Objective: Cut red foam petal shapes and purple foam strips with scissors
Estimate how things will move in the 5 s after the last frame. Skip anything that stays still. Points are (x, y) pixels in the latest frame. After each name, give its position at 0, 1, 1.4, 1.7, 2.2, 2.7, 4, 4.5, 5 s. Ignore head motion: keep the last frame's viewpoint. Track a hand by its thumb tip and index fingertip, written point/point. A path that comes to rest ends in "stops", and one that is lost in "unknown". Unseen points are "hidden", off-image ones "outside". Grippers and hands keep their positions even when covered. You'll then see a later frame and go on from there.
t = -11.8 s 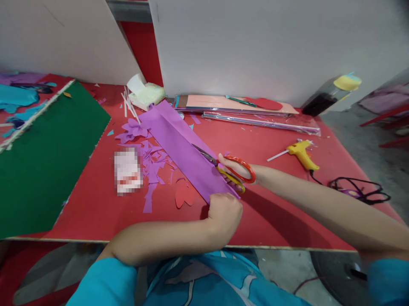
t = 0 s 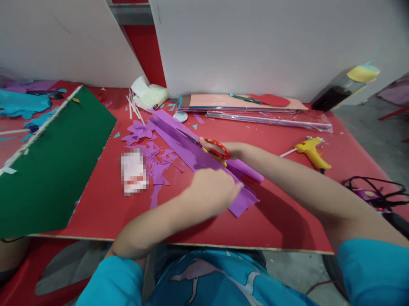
scissors with red and yellow handles: (203, 147) (220, 151) (231, 153) (232, 155) (230, 156) (232, 156) hidden hidden (234, 150)
long purple foam sheet: (198, 155) (209, 160) (217, 159) (217, 157) (220, 157) (219, 152) stops
left hand: (242, 197)/(228, 197) (178, 153)/(184, 154) (192, 163)/(195, 168) (191, 144)/(190, 149) (204, 142)/(204, 132) (202, 133)/(203, 131) (200, 123)/(205, 122) stops
right hand: (198, 139)/(208, 159) (217, 163)/(225, 156) (232, 167)/(236, 154) (235, 167)/(235, 153) (232, 172)/(235, 157) (231, 170)/(236, 155) unknown

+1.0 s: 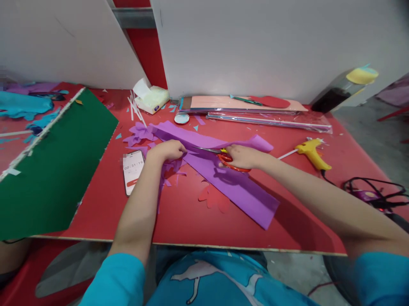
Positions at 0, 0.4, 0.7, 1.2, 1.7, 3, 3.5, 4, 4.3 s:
scissors with red and yellow handles: (221, 152) (232, 155) (232, 157) (231, 158) (233, 157) hidden hidden (235, 151) (235, 151)
long purple foam sheet: (210, 162) (218, 160) (218, 158) (221, 158) (220, 154) stops
left hand: (180, 154)/(186, 155) (194, 165)/(197, 170) (192, 145)/(192, 151) (205, 143)/(205, 134) (204, 134)/(205, 132) (201, 125)/(206, 124) stops
right hand: (218, 165)/(226, 158) (233, 168)/(237, 155) (236, 169)/(236, 155) (233, 173)/(235, 158) (232, 172)/(236, 157) unknown

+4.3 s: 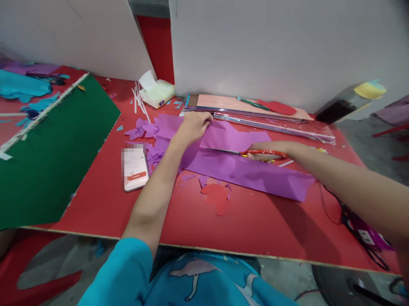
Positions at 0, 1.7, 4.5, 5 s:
scissors with red and yellow handles: (241, 154) (240, 154) (226, 151) (225, 150)
right hand: (246, 160)/(258, 158) (244, 162)/(255, 161) (229, 161)/(237, 160) (225, 161)/(238, 162)

